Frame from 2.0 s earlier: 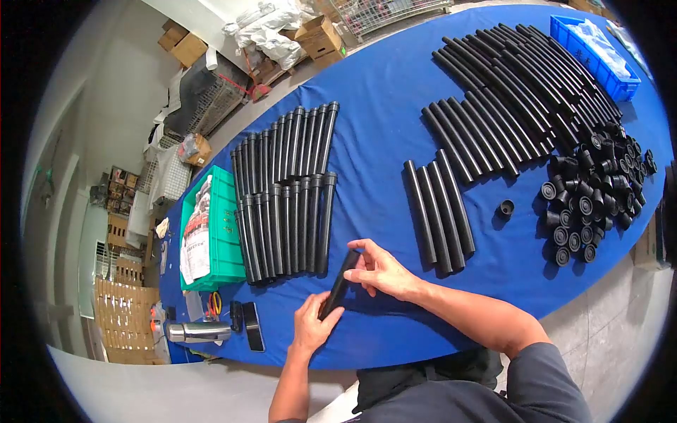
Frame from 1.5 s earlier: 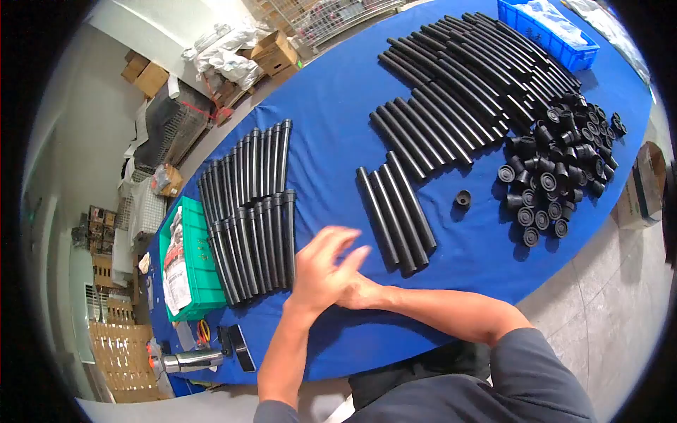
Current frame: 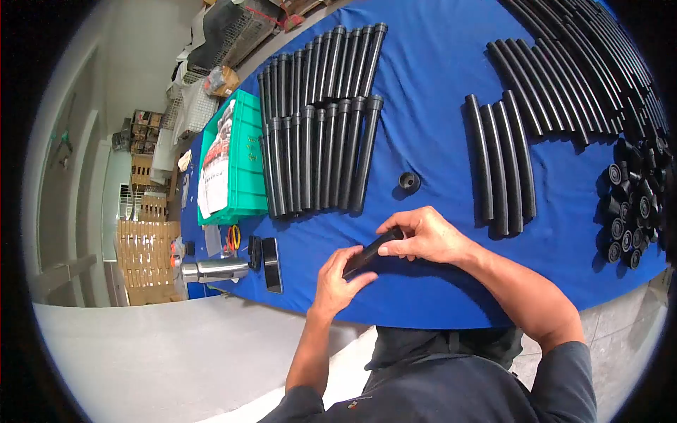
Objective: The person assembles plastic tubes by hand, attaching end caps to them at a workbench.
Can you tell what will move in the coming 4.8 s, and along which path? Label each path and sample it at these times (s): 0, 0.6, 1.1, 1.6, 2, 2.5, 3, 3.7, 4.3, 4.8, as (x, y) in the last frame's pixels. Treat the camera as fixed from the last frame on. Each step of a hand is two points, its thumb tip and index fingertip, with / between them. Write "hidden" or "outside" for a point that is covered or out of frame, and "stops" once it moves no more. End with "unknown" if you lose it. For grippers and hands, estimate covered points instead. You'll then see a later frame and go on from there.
black plastic tube: (370, 252) (361, 276) (351, 264) (356, 261) (367, 268) (373, 282) (367, 278) (369, 275) (313, 266) (335, 273)
left hand: (373, 273)/(358, 250) (355, 300)/(362, 281) (340, 269)/(351, 256) (368, 292)/(355, 278) (366, 290)/(360, 273) (372, 295)/(369, 275) (364, 290)/(358, 276) (362, 291)/(359, 274) (311, 279)/(329, 260) (321, 282)/(329, 261)
right hand: (383, 249)/(381, 236) (387, 268)/(370, 252) (387, 286)/(367, 257) (385, 268)/(365, 251) (388, 271)/(367, 256) (395, 287)/(368, 274) (397, 281)/(369, 268) (395, 280)/(368, 266) (401, 219)/(390, 185) (409, 202)/(400, 182)

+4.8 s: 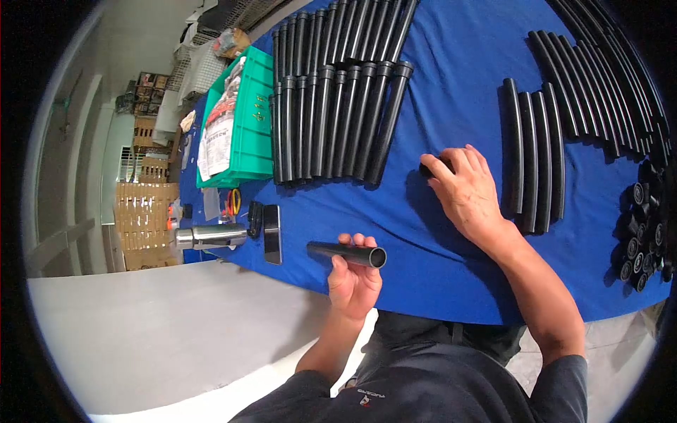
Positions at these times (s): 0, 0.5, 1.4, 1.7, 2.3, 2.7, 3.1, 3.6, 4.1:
black plastic tube: (347, 253) (347, 244) (378, 240) (378, 243) (343, 219) (336, 221) stops
black plastic end cap: (433, 167) (440, 170) (446, 169) (446, 169) (431, 172) (410, 199) (407, 211) (404, 216) (402, 219)
left hand: (330, 262)/(340, 238) (334, 249)/(343, 229) (352, 246)/(371, 233) (351, 247)/(378, 230) (344, 222)/(352, 202) (360, 221)/(347, 201) (367, 222)/(354, 206) (367, 224)/(353, 209) (370, 219)/(359, 209)
right hand: (435, 181)/(428, 158) (437, 183)/(437, 149) (402, 251)/(386, 218) (401, 257)/(387, 227) (432, 186)/(435, 153) (415, 215)/(405, 179) (408, 228)/(404, 201) (406, 230)/(400, 203) (404, 233)/(400, 207)

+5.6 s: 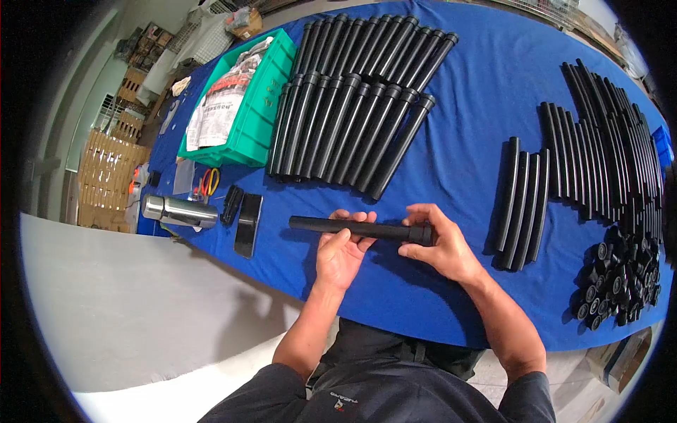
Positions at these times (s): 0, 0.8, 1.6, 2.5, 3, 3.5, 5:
black plastic end cap: (421, 235) (420, 235) (418, 237) (412, 249) (413, 250) (411, 248) (408, 253)
right hand: (403, 239)/(411, 217) (403, 251)/(406, 214) (404, 248)/(408, 232) (398, 259)/(402, 236) (398, 257)/(401, 236) (398, 257)/(398, 243) (396, 268)/(395, 241)

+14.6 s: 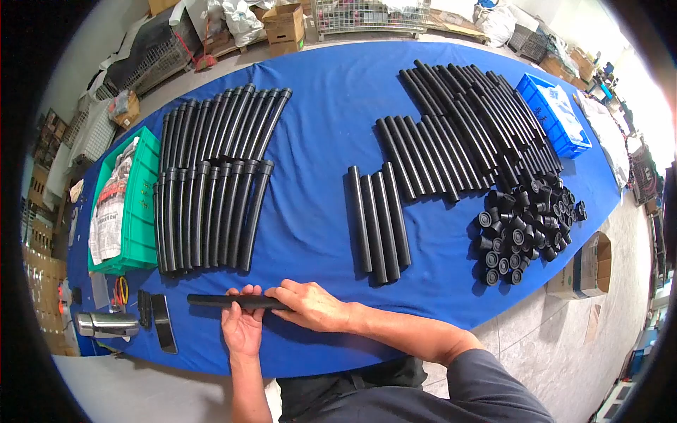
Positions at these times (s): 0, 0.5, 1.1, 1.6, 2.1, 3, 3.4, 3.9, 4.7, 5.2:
black plastic tube: (237, 301) (236, 303) (236, 302) (236, 302) (236, 302) (239, 300) (239, 301) (240, 300) (241, 300) (220, 224)
black plastic end cap: (285, 305) (285, 305) (287, 301) (287, 305) (286, 303) hidden hidden (290, 298) (294, 291) (249, 192)
left hand: (234, 303)/(235, 289) (234, 306)/(232, 291) (235, 305)/(234, 290) (234, 304)/(234, 289) (234, 306)/(232, 290) (233, 302)/(235, 288) (230, 302)/(233, 289) (230, 301)/(235, 290) (232, 326)/(216, 313) (216, 251)/(204, 233)
right hand: (279, 315)/(270, 293) (277, 315)/(274, 296) (278, 316)/(275, 300) (279, 311)/(274, 294) (276, 313)/(273, 298) (279, 313)/(273, 290) (280, 313)/(273, 294) (279, 308)/(272, 288) (279, 300)/(273, 292) (277, 289)/(268, 277)

